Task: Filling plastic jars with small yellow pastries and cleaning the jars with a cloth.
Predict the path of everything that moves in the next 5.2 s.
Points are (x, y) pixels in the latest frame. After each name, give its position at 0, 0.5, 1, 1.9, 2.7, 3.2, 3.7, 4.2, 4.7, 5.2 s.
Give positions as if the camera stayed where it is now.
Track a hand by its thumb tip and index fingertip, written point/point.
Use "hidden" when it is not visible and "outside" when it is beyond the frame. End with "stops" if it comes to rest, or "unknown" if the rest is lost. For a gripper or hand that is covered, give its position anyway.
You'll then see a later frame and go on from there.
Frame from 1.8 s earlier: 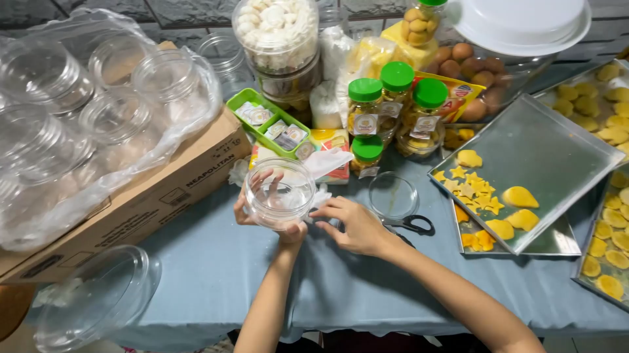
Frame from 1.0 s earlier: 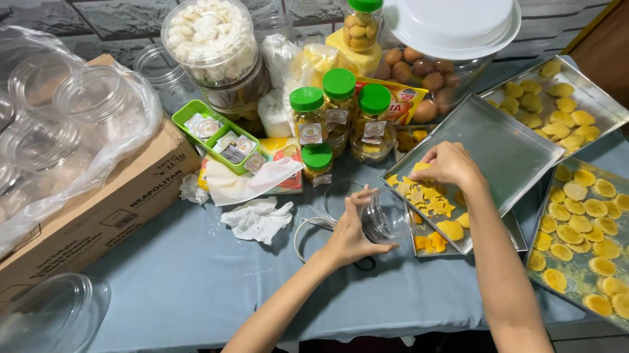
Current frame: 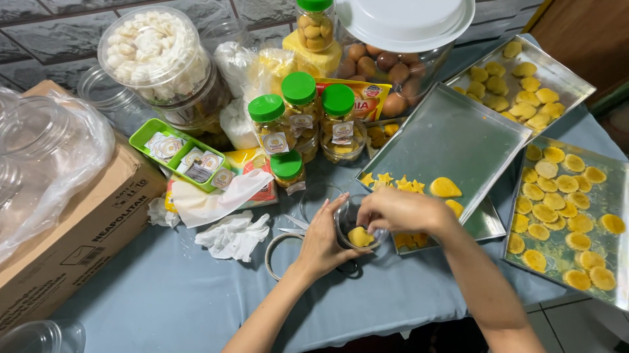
small clear plastic jar: (361, 225) (373, 236) (369, 236) (372, 243) (375, 252) stops
teardrop-shaped yellow pastry: (445, 187) (439, 188) (381, 226) (349, 252) (349, 252) (349, 252) (349, 252) (349, 252) (349, 252) (349, 227)
scalloped yellow pastry: (453, 208) (453, 208) (453, 208) (452, 211) (374, 237) (374, 236) (376, 240) (377, 245) (379, 252) (383, 250)
left hand: (370, 253)/(345, 202) (375, 259)/(361, 208) (371, 268)/(354, 212) (374, 287)/(348, 225) (376, 293)/(369, 221) (377, 289)/(367, 222) (377, 289)/(368, 222) (376, 287)/(366, 222) (375, 286)/(367, 221) (374, 292)/(367, 219)
right hand: (369, 231)/(363, 228) (442, 198)/(443, 181) (387, 233)/(383, 212) (458, 225)/(451, 192) (382, 241)/(384, 236) (390, 236)/(395, 246) (385, 236)/(384, 245) (396, 241)/(395, 252) (389, 254)/(390, 256) (394, 246)/(392, 237)

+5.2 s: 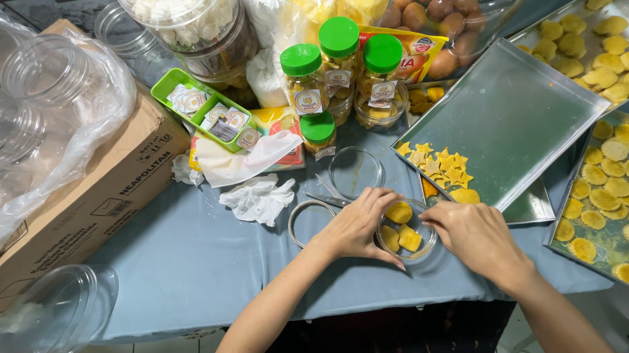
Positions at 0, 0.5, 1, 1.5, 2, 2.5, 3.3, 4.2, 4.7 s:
small clear plastic jar: (407, 229) (409, 235) (410, 233) (408, 234) (405, 235) (405, 235) (403, 240) stops
metal baking tray with star pastries: (500, 130) (500, 130) (500, 130) (500, 130) (500, 130) (498, 136) outside (623, 205) (623, 205)
teardrop-shaped yellow pastry: (398, 212) (391, 230) hidden hidden hidden hidden hidden hidden hidden
oval yellow pastry: (465, 196) (465, 196) (465, 196) (479, 187) (623, 268) stops
small yellow pastry: hidden hidden hidden hidden hidden hidden (615, 95) (615, 95) (610, 80)
left hand: (401, 272)/(401, 196) (403, 273)/(391, 220) (426, 289)/(394, 222) (429, 267)/(394, 226) (423, 263)/(398, 223) (426, 268)/(394, 226) (422, 271)/(396, 233) (419, 275)/(400, 234) (417, 276)/(402, 231)
right hand: (426, 227)/(424, 216) (428, 224)/(415, 213) (465, 205)/(468, 185) (483, 191)/(481, 175) (446, 207)/(463, 187) (541, 172)/(534, 201) outside (567, 96)/(569, 76) (577, 90)/(593, 83)

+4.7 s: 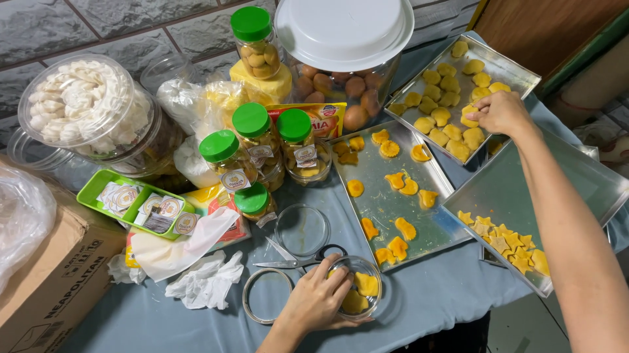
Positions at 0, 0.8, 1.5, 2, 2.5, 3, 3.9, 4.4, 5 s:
small clear plastic jar: (354, 287) (354, 286) (351, 289) (345, 287) (350, 285) (350, 275) (346, 273) (346, 275) (348, 286)
small yellow pastry: (470, 116) (455, 131) (350, 284) (340, 281) (337, 285) (356, 268) hidden hidden hidden
small yellow pastry: (458, 149) (458, 149) (458, 149) (458, 149) (458, 149) (425, 190) (352, 281) (345, 282) (342, 276)
left hand: (373, 321)/(350, 278) (374, 320)/(350, 279) (359, 326)/(339, 268) (360, 317)/(342, 266) (361, 319)/(343, 263) (364, 317)/(342, 255) (359, 308)/(340, 253) (360, 308)/(340, 252) (351, 337)/(343, 247)
right hand: (466, 117)/(476, 109) (451, 132)/(458, 124) (366, 268)/(354, 271) (363, 266)/(365, 270) (363, 282)/(359, 292) (456, 164)/(434, 148) (358, 283)/(349, 267) (346, 288)/(351, 282) (346, 274)/(340, 262)

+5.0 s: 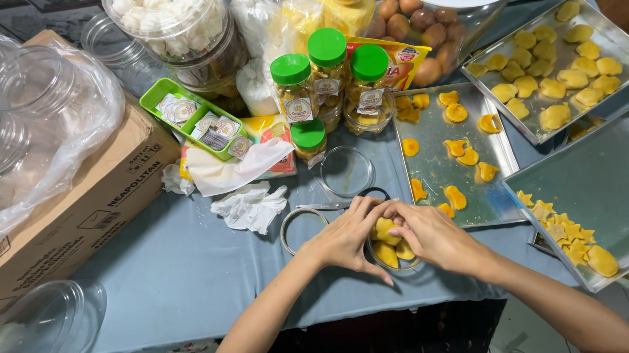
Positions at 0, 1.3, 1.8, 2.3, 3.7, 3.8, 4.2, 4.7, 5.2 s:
rounded yellow pastry: (554, 117) (543, 117) (496, 126) (387, 238) hidden hidden hidden hidden hidden
small yellow pastry: hidden hidden hidden hidden (509, 96) (478, 126) (382, 231) (379, 232) hidden
left hand: (389, 288)/(396, 203) (392, 278)/(392, 195) (390, 278)/(392, 200) (392, 276)/(394, 198) (390, 277)/(392, 197) (389, 280)/(391, 197) (389, 272)/(392, 193) (388, 273)/(393, 195) (389, 260)/(389, 191)
right hand: (392, 230)/(386, 218) (533, 115)/(553, 109) (495, 132)/(503, 122) (381, 236)/(378, 232) (513, 102)/(515, 88) (483, 133)/(478, 117) (379, 236)/(376, 223) (377, 235)/(379, 233) (545, 105)/(550, 78)

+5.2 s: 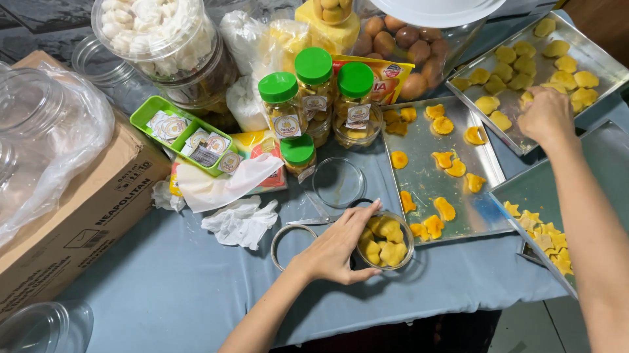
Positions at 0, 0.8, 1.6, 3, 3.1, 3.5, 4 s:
small yellow pastry: (528, 99) (401, 224) (370, 230) (376, 225) (377, 224) hidden hidden
left hand: (380, 272)/(378, 203) (383, 288)/(371, 211) (383, 284)/(374, 210) (387, 264)/(376, 248) stops
right hand: (528, 117)/(531, 90) (410, 226)/(397, 213) (370, 241)/(370, 239) (388, 226)/(387, 232) (395, 233)/(396, 238) (395, 240)/(398, 247) (396, 215)/(398, 218)

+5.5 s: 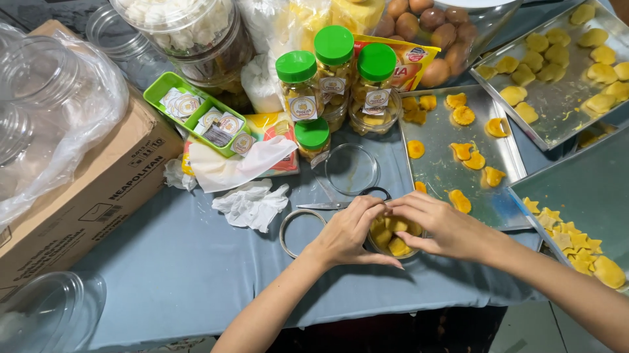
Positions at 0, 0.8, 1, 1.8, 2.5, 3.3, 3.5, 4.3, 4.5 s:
small yellow pastry: (397, 225) (389, 212) (396, 210) hidden hidden hidden hidden hidden hidden
small yellow pastry: hidden hidden hidden hidden (621, 100) (564, 122) (563, 128) stops
small yellow pastry: hidden hidden hidden hidden hidden hidden hidden (559, 104) (541, 112)
left hand: (403, 262)/(389, 208) (402, 256)/(388, 221) (402, 256)/(393, 222) (404, 266)/(399, 221) (406, 262)/(388, 220) (400, 262)/(385, 214) stops
right hand: (399, 231)/(386, 215) (405, 223)/(398, 220) (413, 222)/(406, 220) (520, 120)/(539, 114) (392, 231)/(394, 216) (556, 116)/(556, 123) (571, 97)/(572, 75) (556, 112)/(565, 102) (548, 120)/(541, 113)

